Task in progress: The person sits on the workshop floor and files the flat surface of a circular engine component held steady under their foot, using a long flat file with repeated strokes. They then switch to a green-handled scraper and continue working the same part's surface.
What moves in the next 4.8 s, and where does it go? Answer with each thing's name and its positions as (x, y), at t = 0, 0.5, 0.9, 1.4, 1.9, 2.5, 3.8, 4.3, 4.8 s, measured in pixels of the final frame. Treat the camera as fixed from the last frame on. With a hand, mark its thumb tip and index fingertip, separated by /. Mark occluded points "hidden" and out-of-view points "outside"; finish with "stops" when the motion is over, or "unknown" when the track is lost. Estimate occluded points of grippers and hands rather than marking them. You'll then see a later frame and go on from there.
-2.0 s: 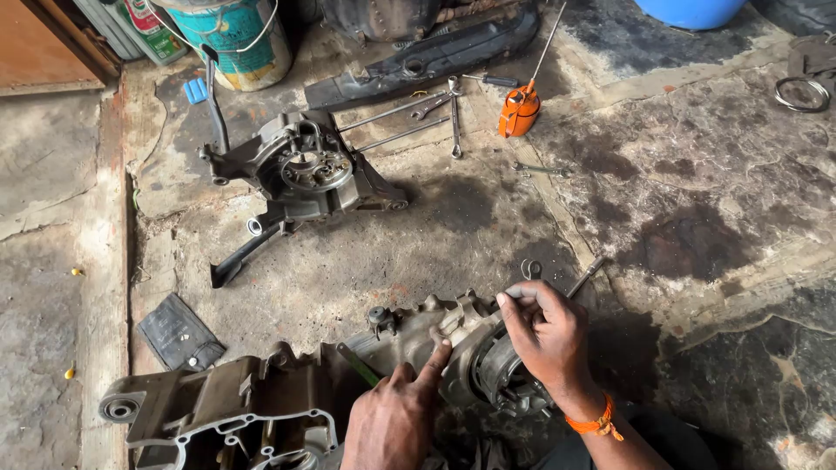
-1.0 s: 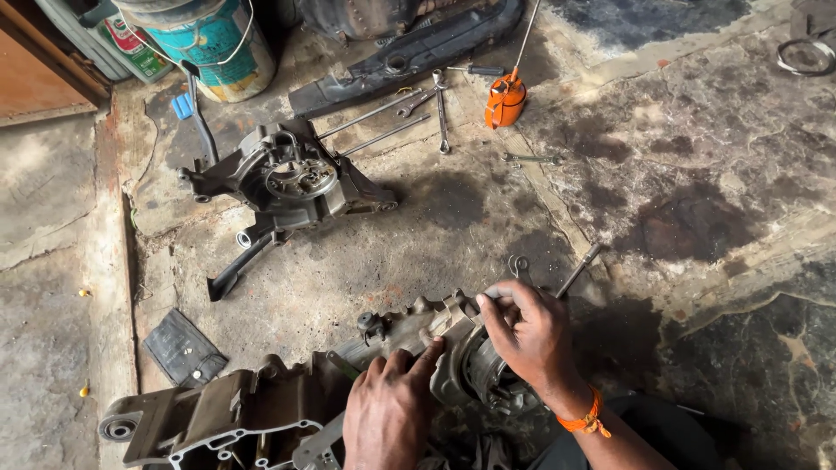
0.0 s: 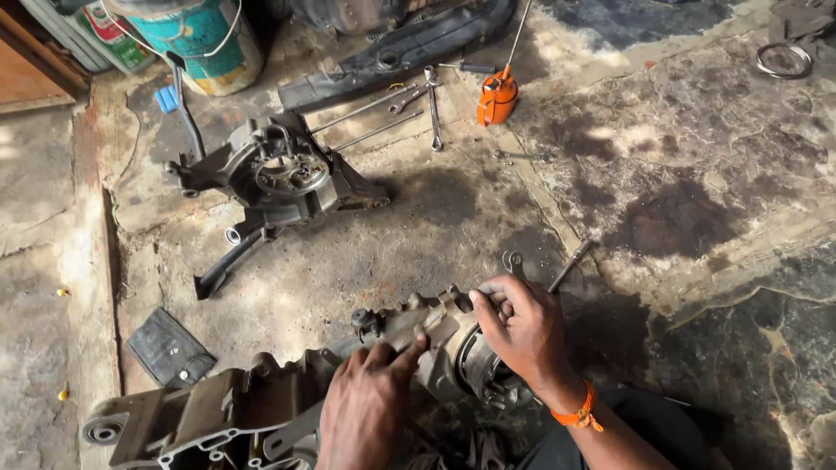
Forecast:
long flat metal file blade with worn blue paint: (431, 337) (433, 339) (433, 337) (448, 331) (437, 339) (436, 351) (429, 341) (433, 337) (444, 340)
left hand: (394, 384)/(419, 337) (396, 382)/(425, 347) (386, 385)/(432, 332) (399, 373)/(444, 330) (408, 394)/(435, 339) (423, 405)/(434, 356) (412, 387)/(416, 361) (413, 375)/(428, 337) (428, 389)/(442, 337)
right hand: (475, 293)/(483, 295) (477, 291)/(484, 292) (476, 291)/(485, 292) (479, 294)/(487, 292) (482, 289)/(494, 276) (477, 297)/(484, 295) stops

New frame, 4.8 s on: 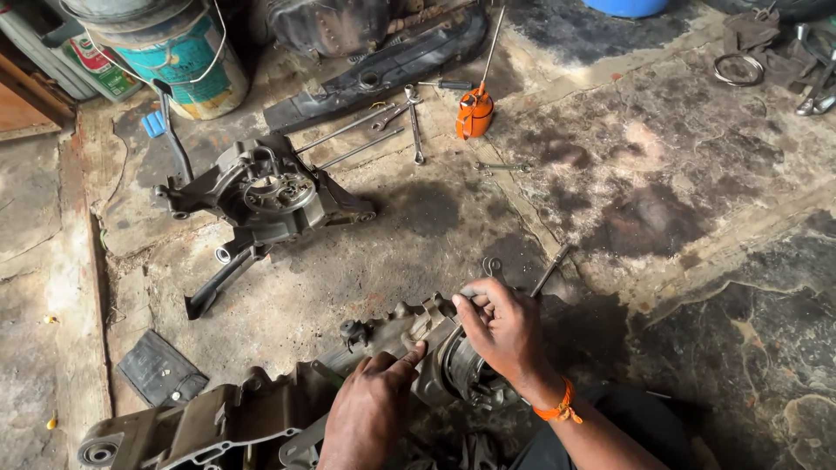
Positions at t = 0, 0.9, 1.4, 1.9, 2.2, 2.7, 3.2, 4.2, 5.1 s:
long flat metal file blade with worn blue paint: (426, 343) (424, 327) (503, 205) (542, 227) (535, 218) (507, 214) (512, 231) (539, 240) (566, 266)
left hand: (413, 394)/(425, 342) (450, 403)/(446, 370) (421, 345)/(381, 305) (443, 350)/(405, 303) stops
right hand: (458, 296)/(465, 296) (464, 294)/(470, 288) (494, 274)/(501, 230) (482, 272)/(481, 269) (480, 269)/(475, 269) (458, 279)/(458, 269) (459, 288)/(457, 281) (470, 289)/(468, 285) (479, 296)/(478, 289)

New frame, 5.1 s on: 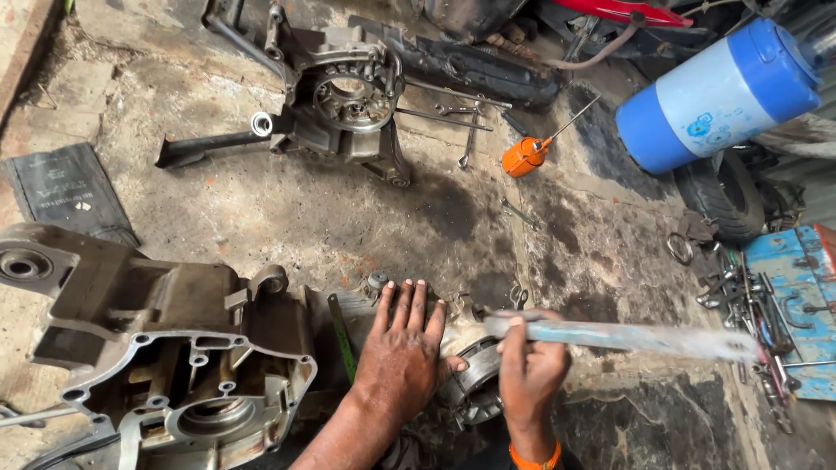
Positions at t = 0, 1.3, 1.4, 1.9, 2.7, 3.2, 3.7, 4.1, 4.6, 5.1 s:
long flat metal file blade with worn blue paint: (619, 336) (627, 337) (621, 335) (612, 336) (621, 334) (616, 345) (601, 337) (622, 334) stops
right hand: (516, 322)/(518, 316) (525, 317)/(526, 311) (516, 320)/(516, 314) (510, 322)/(511, 314) (517, 316)/(516, 311) (511, 321)/(511, 315) (496, 323)/(497, 319) (516, 312)/(517, 303) (514, 314)/(514, 306) (510, 309)/(511, 308)

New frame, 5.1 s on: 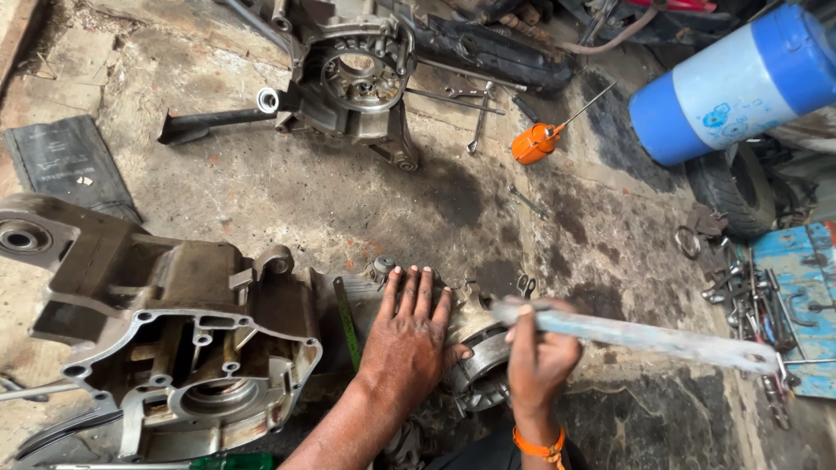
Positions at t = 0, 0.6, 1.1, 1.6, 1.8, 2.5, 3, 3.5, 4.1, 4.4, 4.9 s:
long flat metal file blade with worn blue paint: (635, 336) (626, 339) (633, 351) (633, 350) (633, 354) (631, 344) (639, 352) (652, 353) (646, 349) stops
right hand: (522, 306)/(523, 304) (520, 313)/(521, 307) (527, 311)/(526, 308) (521, 313)/(523, 306) (525, 314)/(529, 304) (522, 313)/(521, 312) (527, 316)/(528, 311) (540, 313)/(544, 308) (533, 315)/(534, 311) stops

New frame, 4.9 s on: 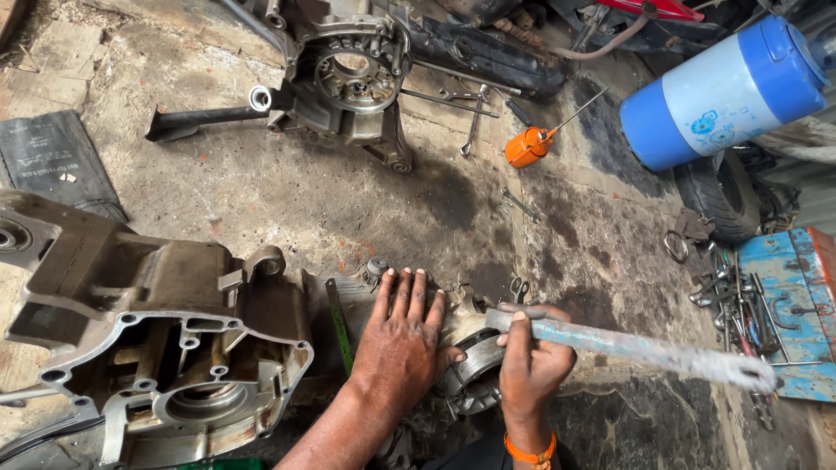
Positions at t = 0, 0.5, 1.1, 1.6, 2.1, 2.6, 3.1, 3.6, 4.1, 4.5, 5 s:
long flat metal file blade with worn blue paint: (628, 347) (636, 348) (616, 339) (616, 340) (607, 349) (607, 344) (608, 342) (615, 341) (609, 340) (612, 343) (614, 351)
right hand: (519, 317)/(522, 311) (527, 314)/(529, 308) (508, 316)/(510, 314) (510, 315)/(510, 312) (499, 320)/(498, 313) (503, 318)/(506, 311) (503, 311)/(508, 303) stops

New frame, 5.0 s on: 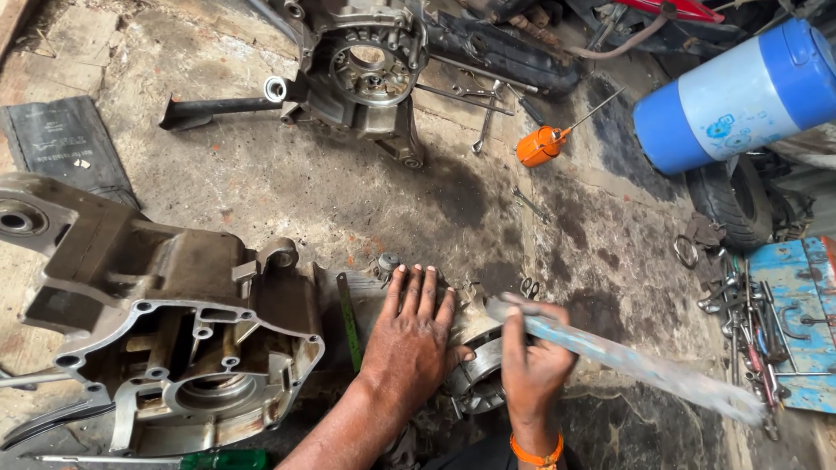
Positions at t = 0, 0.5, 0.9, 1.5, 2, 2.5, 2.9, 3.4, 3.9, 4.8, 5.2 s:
long flat metal file blade with worn blue paint: (624, 359) (635, 371) (636, 368) (572, 380) (557, 383) (554, 383) (548, 392) (545, 391) (528, 393) stops
right hand: (514, 313)/(517, 310) (533, 319)/(528, 313) (519, 324)/(527, 314) (524, 324)/(520, 314) (517, 328)/(528, 315) (517, 328)/(519, 320) (514, 330)/(513, 332) (511, 323)/(512, 328) (500, 332)/(504, 329) (507, 334)/(510, 334) (502, 335)/(504, 337)

